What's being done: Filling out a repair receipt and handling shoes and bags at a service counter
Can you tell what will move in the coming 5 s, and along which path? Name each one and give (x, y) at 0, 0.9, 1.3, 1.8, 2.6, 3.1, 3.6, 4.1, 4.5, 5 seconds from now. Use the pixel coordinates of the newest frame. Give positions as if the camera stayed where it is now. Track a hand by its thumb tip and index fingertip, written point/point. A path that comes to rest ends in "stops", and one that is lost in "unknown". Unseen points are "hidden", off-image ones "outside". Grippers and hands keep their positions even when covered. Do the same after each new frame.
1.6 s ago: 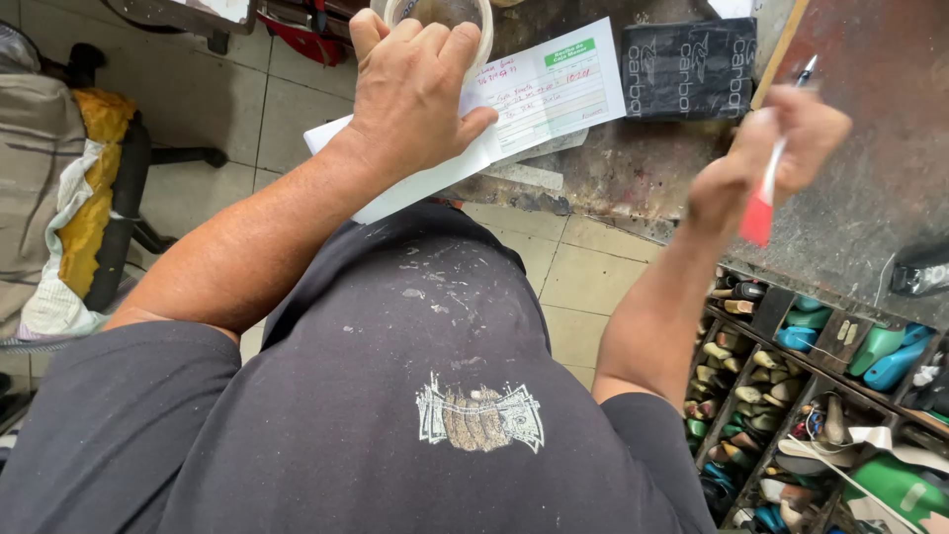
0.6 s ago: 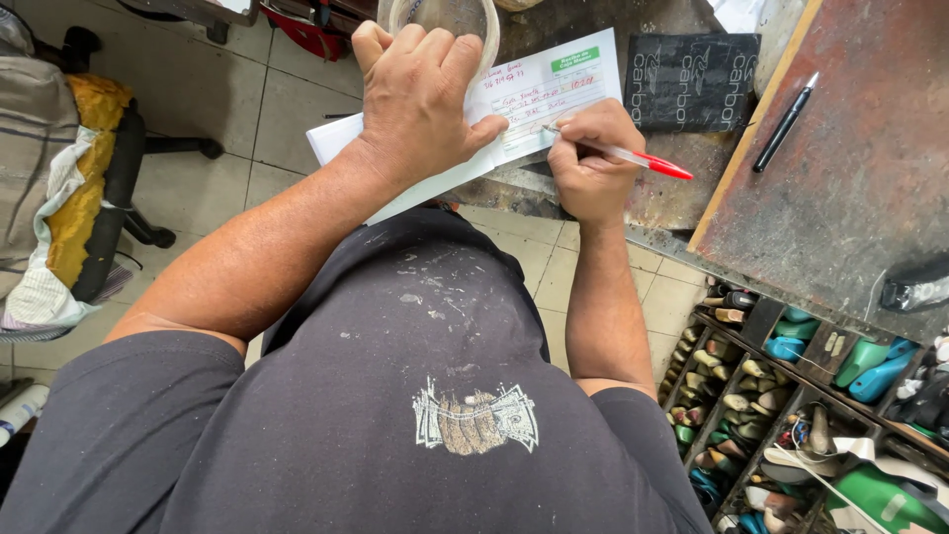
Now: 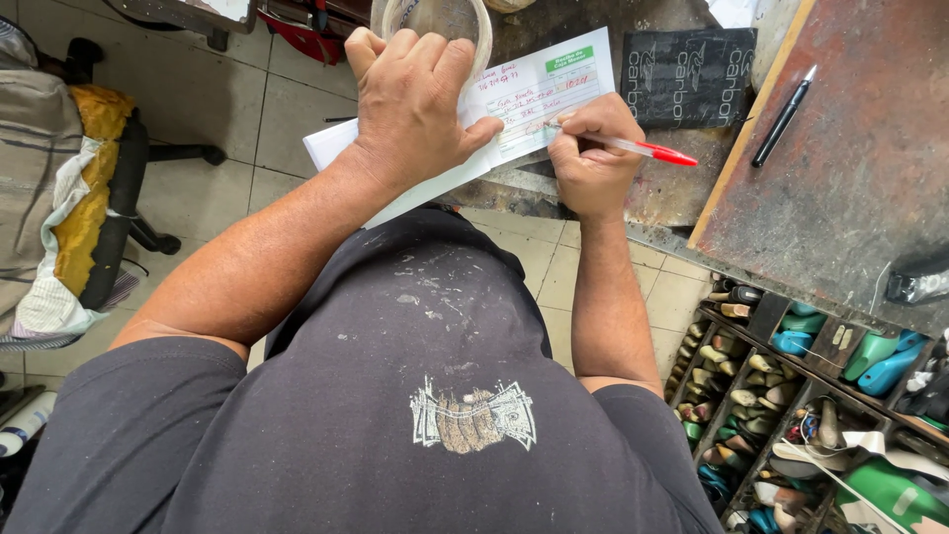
red-capped ballpoint pen: (623, 144) (634, 133) (639, 132) (670, 88) (444, 268) (622, 153) (618, 136) (615, 138) (621, 133) (628, 126)
roll of masking tape: (433, 30) (436, 29) (438, 27) (440, 25) (450, 48) (445, 78) stops
receipt book: (474, 119) (474, 117) (474, 120) (485, 121) (492, 127) (475, 129) stops
left hand: (497, 118)/(451, 80) (501, 118)/(453, 80) (502, 120)/(453, 79) (484, 94)/(454, 74) (498, 90)/(453, 71) (484, 122)/(455, 111) (483, 124)/(450, 114) stops
right hand: (565, 132)/(565, 137) (575, 123)/(577, 126) (580, 123)/(581, 125) (616, 112)/(630, 98) (452, 215)/(447, 219) (558, 141)/(560, 141) (556, 121)/(562, 132) (559, 125)/(557, 129) (564, 119)/(561, 125) (569, 117)/(570, 120)

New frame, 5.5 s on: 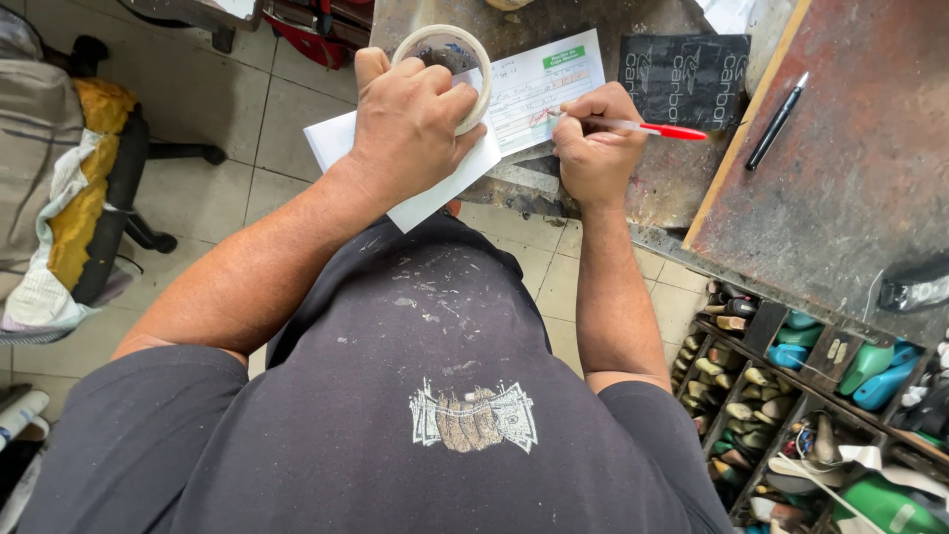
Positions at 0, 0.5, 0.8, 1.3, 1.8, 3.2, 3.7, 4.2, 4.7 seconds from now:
red-capped ballpoint pen: (629, 125) (621, 244) (748, 320) (780, 228) (601, 179) stops
roll of masking tape: (442, 77) (575, 185) (686, 229) (792, 203) (813, 206) (671, 138) (655, 136) (668, 137) (672, 156)
receipt book: (472, 128) (469, 103) (469, 103) (478, 114) (477, 110) (480, 118) stops
left hand: (481, 127)/(447, 117) (561, 237)/(548, 214) (586, 229)/(609, 163) (536, 151)/(538, 96) (541, 159)/(561, 113) (639, 114)/(703, 71) (596, 114)/(648, 84) (587, 100)/(629, 65) (587, 93)/(640, 36)
right hand: (567, 118)/(569, 119) (580, 210)/(599, 182) (692, 264)/(714, 255) (753, 223)/(784, 221) (663, 191)/(683, 177) (665, 186)/(676, 176) (651, 153)/(675, 154) (658, 151)/(664, 120) (659, 150)/(651, 162)

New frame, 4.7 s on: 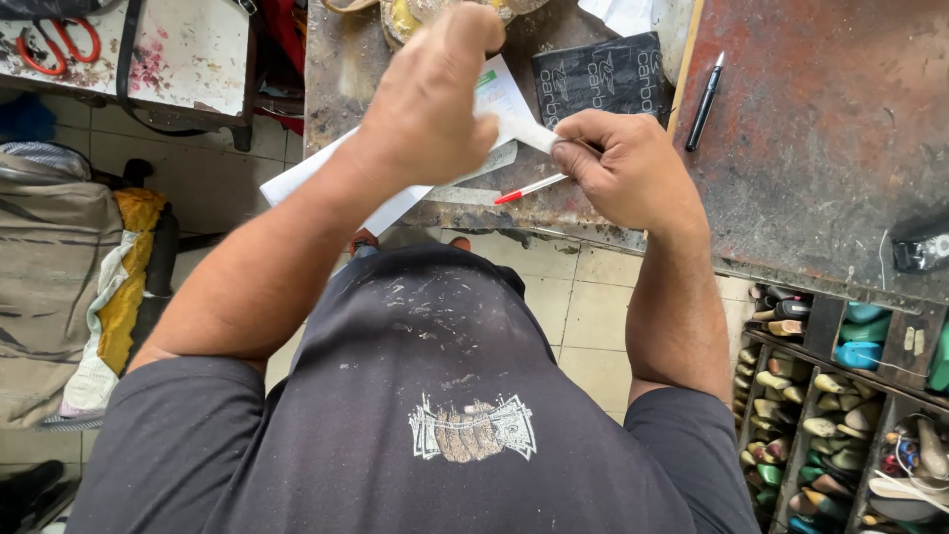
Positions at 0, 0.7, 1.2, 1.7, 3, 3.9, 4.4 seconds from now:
roll of masking tape: (581, 151) (734, 141) (754, 186) stops
torn strip of masking tape: (523, 132) (547, 146) (566, 156) (495, 197) outside outside outside
yellow wedge sandal: (412, 18) (412, 18) (412, 18) outside outside outside outside
left hand: (471, 110)/(488, 52) (418, 11)/(417, 27) (540, 164)/(571, 87) (459, 57)/outside outside/(347, 5) outside (334, 0)/(333, 4)
right hand: (559, 148)/(556, 160) (695, 145)/(678, 163) (561, 170)/(560, 151) (487, 195)/(490, 199) outside outside (382, 15)/outside

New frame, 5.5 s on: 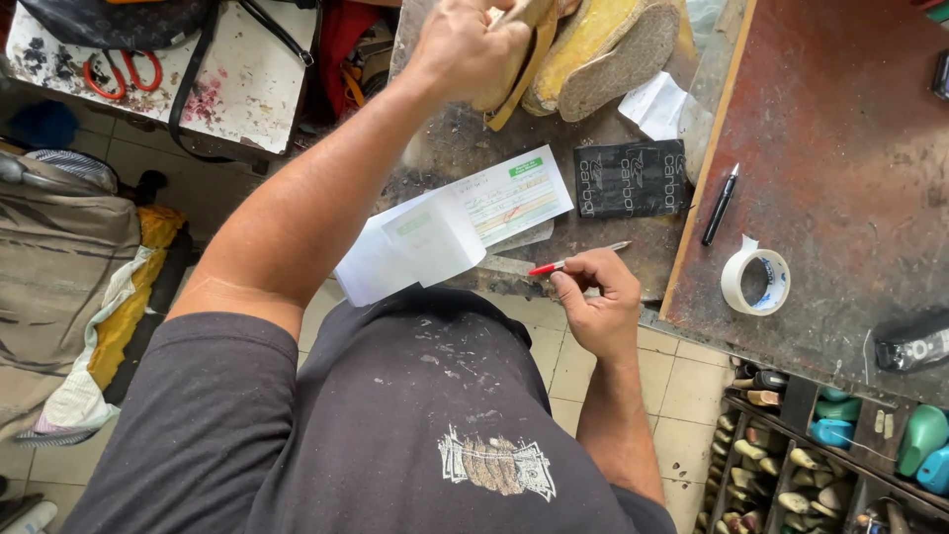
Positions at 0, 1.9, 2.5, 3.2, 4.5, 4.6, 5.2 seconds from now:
red-capped ballpoint pen: (578, 258) (578, 258) (558, 261) (613, 251) (591, 258) (590, 260) (605, 257)
yellow wedge sandal: (519, 52) (479, 83) hidden hidden hidden hidden hidden
left hand: (521, 27)/(505, 43) (388, 71)/(344, 97) (493, 271)/(501, 209) (425, 287)/(426, 208) (423, 276)/(427, 195) (442, 258)/(440, 196) (486, 256)/(497, 222)
right hand: (558, 270)/(564, 272) (693, 275)/(698, 276) (593, 279)/(572, 266) (622, 250)/(613, 243) (558, 253)/(568, 238) (558, 253)/(567, 239) (571, 251)/(590, 237)

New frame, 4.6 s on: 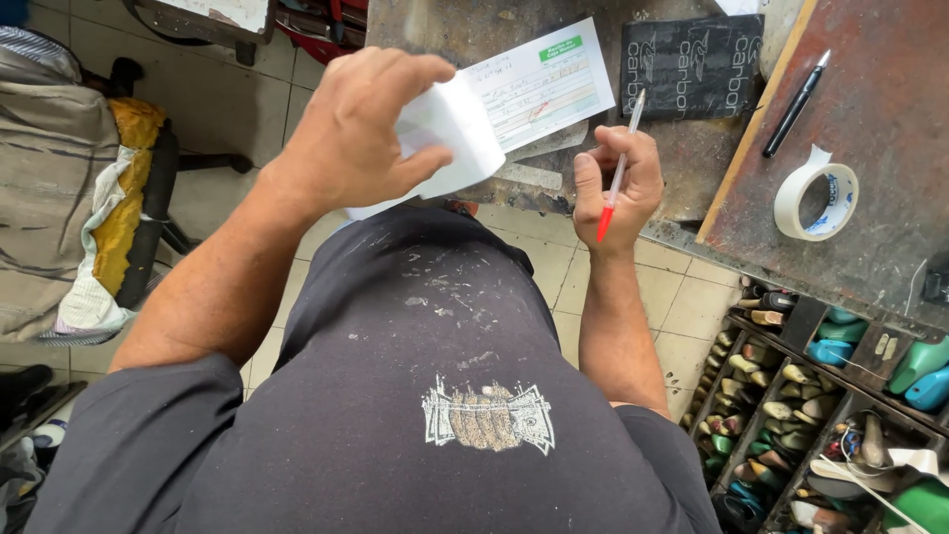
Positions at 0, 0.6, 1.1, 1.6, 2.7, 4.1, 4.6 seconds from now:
red-capped ballpoint pen: (620, 166) (639, 163) (635, 163) (624, 166) (625, 170) (733, 49) (750, 40)
receipt book: (474, 116) (462, 107) (459, 105) (457, 111) stops
left hand: (449, 158)/(447, 73) (501, 158)/(516, 115) (514, 140)/(523, 95) (477, 113)/(531, 50) (536, 138)/(523, 84) stops
right hand: (587, 155)/(601, 138) (602, 153)/(628, 135) (601, 154)/(626, 138) (588, 161)/(611, 145) (592, 167)/(610, 152) (726, 57)/(739, 23) (724, 62)/(745, 22)

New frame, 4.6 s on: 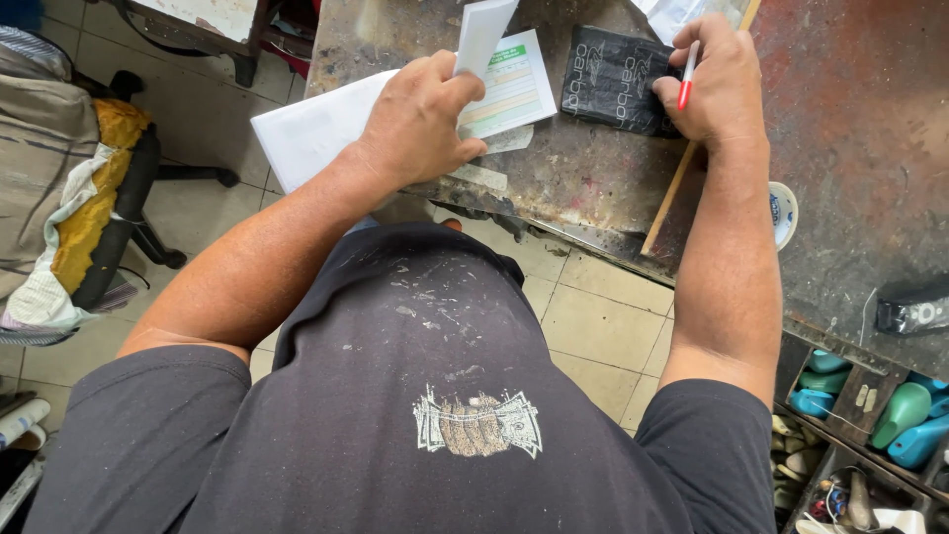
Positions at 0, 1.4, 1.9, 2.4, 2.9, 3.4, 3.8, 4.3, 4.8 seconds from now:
red-capped ballpoint pen: (690, 68) (554, 117) (472, 133) (478, 130) (476, 83) (485, 89) (491, 95) (504, 123) (425, 162)
receipt book: (408, 116) (401, 99) (393, 104) (401, 103) (407, 107) (405, 110) (410, 108) (403, 102) (387, 98)
left hand: (482, 147)/(470, 96) (453, 68)/(441, 103) (369, 103)/(366, 83) (424, 187)/(425, 113) (432, 189)/(424, 122) (443, 173)/(427, 131) (449, 144)/(433, 128) (419, 135)/(418, 107) (350, 130)/(374, 108)
right hand: (665, 87)/(681, 49) (494, 118)/(523, 101) (473, 117)/(457, 122) (466, 138)/(460, 116) (449, 89)/(458, 71) (453, 98)/(468, 80) (481, 94)/(474, 88) (462, 118)/(486, 107) (388, 164)/(399, 151)

